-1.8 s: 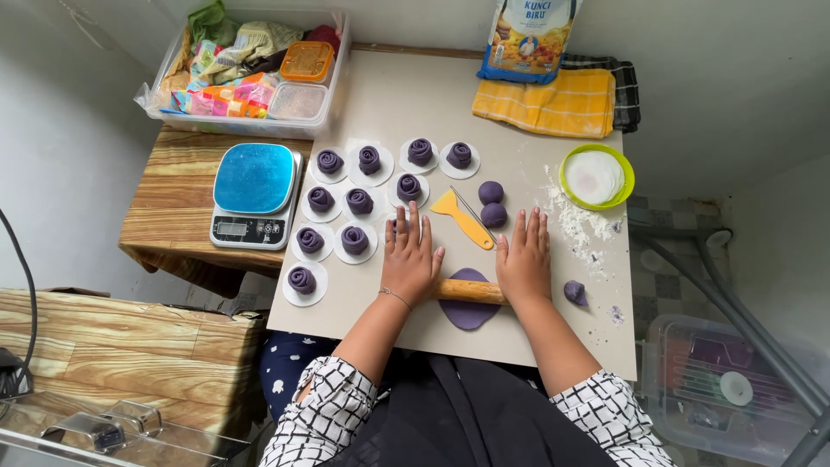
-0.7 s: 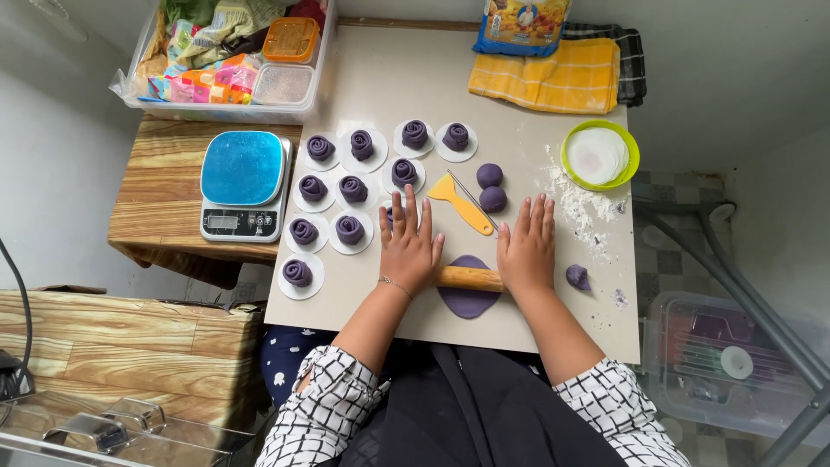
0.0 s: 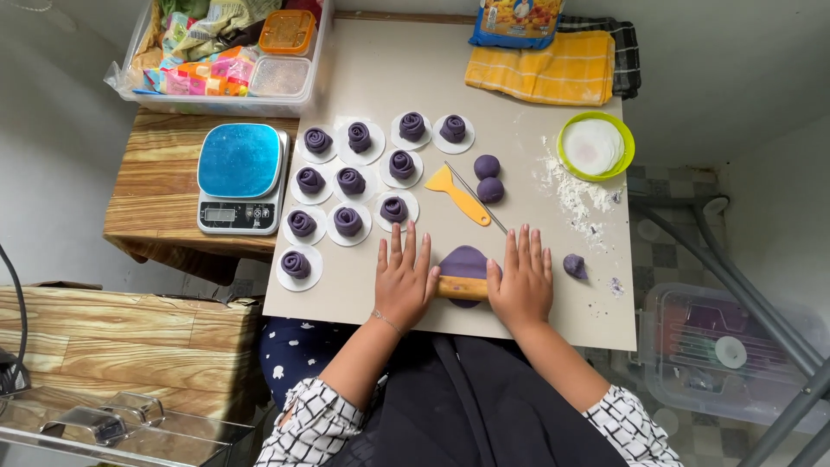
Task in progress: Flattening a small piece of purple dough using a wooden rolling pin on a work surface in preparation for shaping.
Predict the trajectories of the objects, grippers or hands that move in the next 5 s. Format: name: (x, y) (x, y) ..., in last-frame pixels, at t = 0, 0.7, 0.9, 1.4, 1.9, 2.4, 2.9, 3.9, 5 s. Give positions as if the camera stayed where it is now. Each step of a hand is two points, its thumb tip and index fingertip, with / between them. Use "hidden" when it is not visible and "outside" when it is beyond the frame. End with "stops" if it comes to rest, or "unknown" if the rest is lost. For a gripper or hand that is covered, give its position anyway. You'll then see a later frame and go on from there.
wooden rolling pin: (463, 288) (464, 274) (464, 270) (461, 296) (465, 275) (464, 286) (464, 290) (467, 278) (471, 258)
left hand: (438, 268)/(428, 235) (439, 236)/(426, 205) (438, 228)/(424, 196) (437, 291)/(424, 257) (441, 241)/(425, 209) (441, 266)/(426, 233) (443, 285)/(425, 250) (445, 265)/(428, 230) (446, 228)/(430, 192)
right hand: (491, 263)/(512, 233) (492, 235)/(516, 208) (492, 223)/(516, 198) (488, 288)/(504, 255) (492, 240)/(516, 209) (489, 266)/(510, 233) (494, 281)/(511, 248) (498, 262)/(514, 230) (497, 222)/(522, 194)

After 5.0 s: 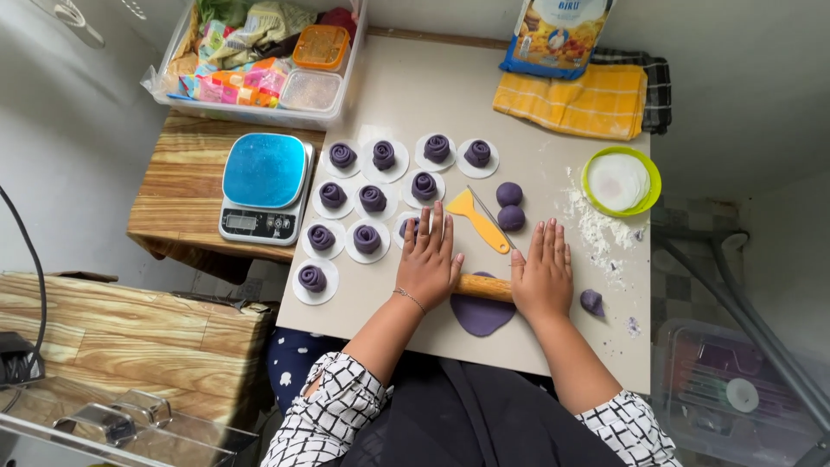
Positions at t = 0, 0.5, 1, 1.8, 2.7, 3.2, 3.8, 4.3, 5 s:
wooden rolling pin: (485, 287) (477, 311) (482, 280) (477, 307) (478, 296) (474, 303) (476, 288) (472, 310) (479, 279)
left hand: (462, 255)/(449, 217) (455, 305)/(442, 268) (461, 240)/(448, 203) (458, 300)/(445, 262) (459, 278)/(447, 242) (454, 295)/(442, 259) (456, 259)/(445, 225) (451, 309)/(439, 271) (458, 244)/(445, 209)
right hand: (515, 253)/(541, 226) (505, 308)/(523, 277) (515, 239)/(540, 209) (504, 300)/(524, 269) (507, 281)/(529, 251) (503, 293)/(522, 264) (501, 258)/(525, 231) (497, 312)/(516, 279) (503, 241)/(528, 214)

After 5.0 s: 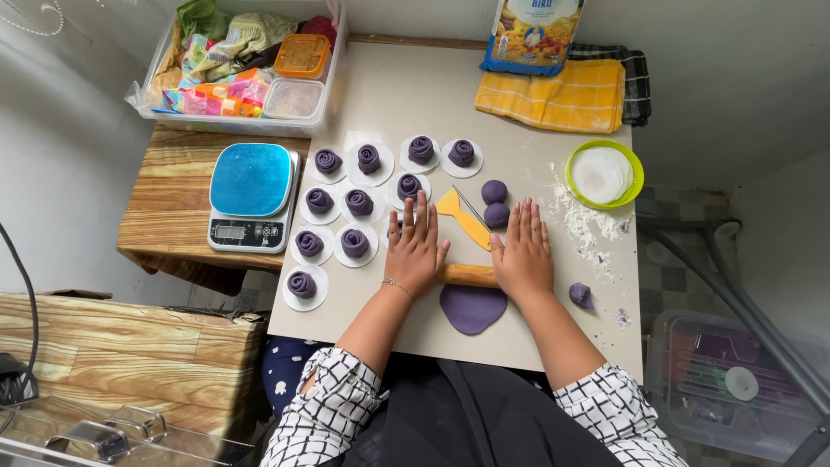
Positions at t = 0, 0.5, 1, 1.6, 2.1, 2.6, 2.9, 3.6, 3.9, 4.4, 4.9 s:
wooden rolling pin: (471, 275) (466, 308) (471, 301) (468, 310) (469, 312) (470, 296) (466, 318) (470, 291) (469, 299) (466, 310) (470, 284)
left hand: (448, 241)/(434, 206) (444, 310)/(432, 273) (446, 268)/(438, 233) (445, 289)/(434, 257) (447, 293)/(435, 258) (449, 264)/(436, 228) (446, 307)/(434, 270) (448, 250)/(434, 215) (448, 266)/(433, 232) (446, 290)/(432, 254) (447, 240)/(431, 205)
right hand: (493, 236)/(517, 208) (490, 311)/(506, 277) (504, 265)/(526, 237) (493, 288)/(516, 256) (497, 294)/(516, 261) (497, 260)/(522, 230) (494, 307)/(510, 273) (499, 247)/(522, 221) (494, 265)/(518, 237) (493, 292)/(512, 261) (500, 236)/(526, 211)

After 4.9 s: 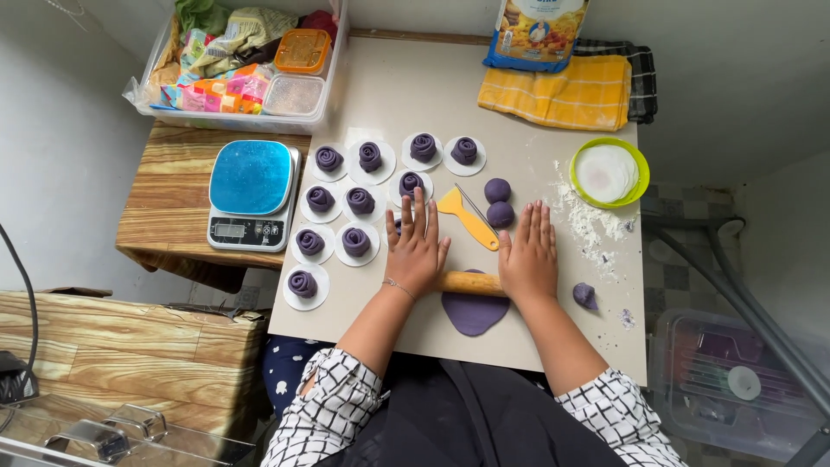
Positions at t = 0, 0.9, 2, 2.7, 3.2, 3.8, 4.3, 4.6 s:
wooden rolling pin: (472, 283) (471, 287) (469, 303) (470, 288) (467, 303) (469, 281) (467, 296) (467, 314)
left hand: (449, 238)/(433, 202) (449, 244)/(433, 209) (448, 281)/(436, 245) (450, 256)/(438, 220) (447, 289)/(433, 253) (449, 238)/(438, 203) (448, 273)/(438, 238) (445, 308)/(433, 272)
right hand: (503, 235)/(529, 209) (499, 250)/(524, 223) (496, 287)/(516, 257) (496, 259)/(521, 231) (493, 293)/(513, 262) (494, 238)/(520, 212) (492, 279)/(513, 249) (492, 318)/(511, 285)

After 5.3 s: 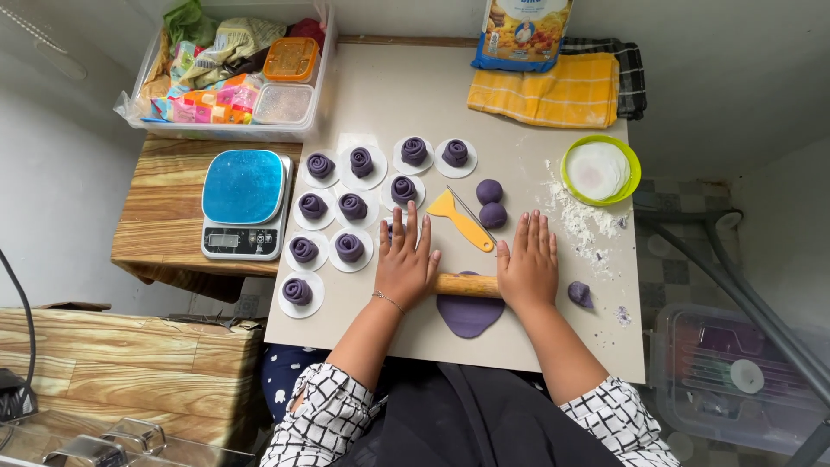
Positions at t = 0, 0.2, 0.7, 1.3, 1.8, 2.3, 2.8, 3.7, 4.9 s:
wooden rolling pin: (467, 285) (467, 290) (465, 313) (467, 283) (464, 313) (469, 286) (467, 284) (469, 304) (467, 306)
left hand: (439, 252)/(428, 217) (440, 261)/(427, 227) (439, 308)/(425, 271) (441, 251)/(429, 215) (437, 310)/(421, 276) (441, 253)/(426, 219) (441, 254)/(425, 220) (438, 287)/(434, 251) (441, 291)/(429, 253)
right hand: (501, 244)/(525, 217) (498, 255)/(522, 226) (497, 311)/(516, 279) (502, 246)/(527, 220) (498, 317)/(515, 283) (504, 255)/(525, 228) (501, 253)/(524, 225) (505, 287)/(525, 257) (503, 291)/(522, 259)

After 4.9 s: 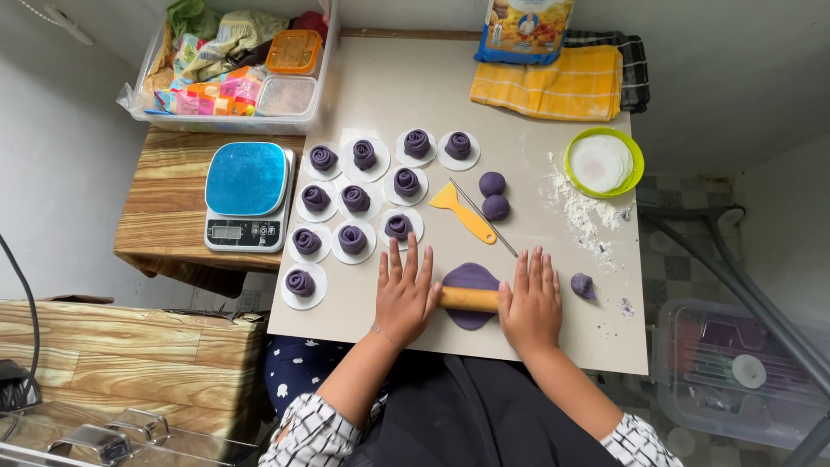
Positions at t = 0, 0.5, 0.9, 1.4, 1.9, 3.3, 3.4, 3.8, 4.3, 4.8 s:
wooden rolling pin: (468, 300) (469, 275) (469, 302) (469, 281) (469, 274) (470, 292) (469, 300) (470, 292) (471, 271) (471, 288)
left hand: (442, 284)/(430, 247) (441, 235)/(428, 199) (442, 290)/(432, 256) (444, 246)/(433, 210) (440, 234)/(428, 197) (438, 267)/(423, 234) (438, 282)/(422, 250) (439, 266)/(424, 233) (438, 225)/(425, 189) (440, 261)/(424, 226)
right hand: (504, 285)/(523, 253) (506, 233)/(531, 203) (501, 296)/(520, 263) (507, 253)/(530, 223) (505, 235)/(530, 207) (503, 275)/(521, 246) (503, 291)/(522, 261) (505, 279)/(523, 250) (505, 232)/(527, 205) (506, 270)/(523, 239)

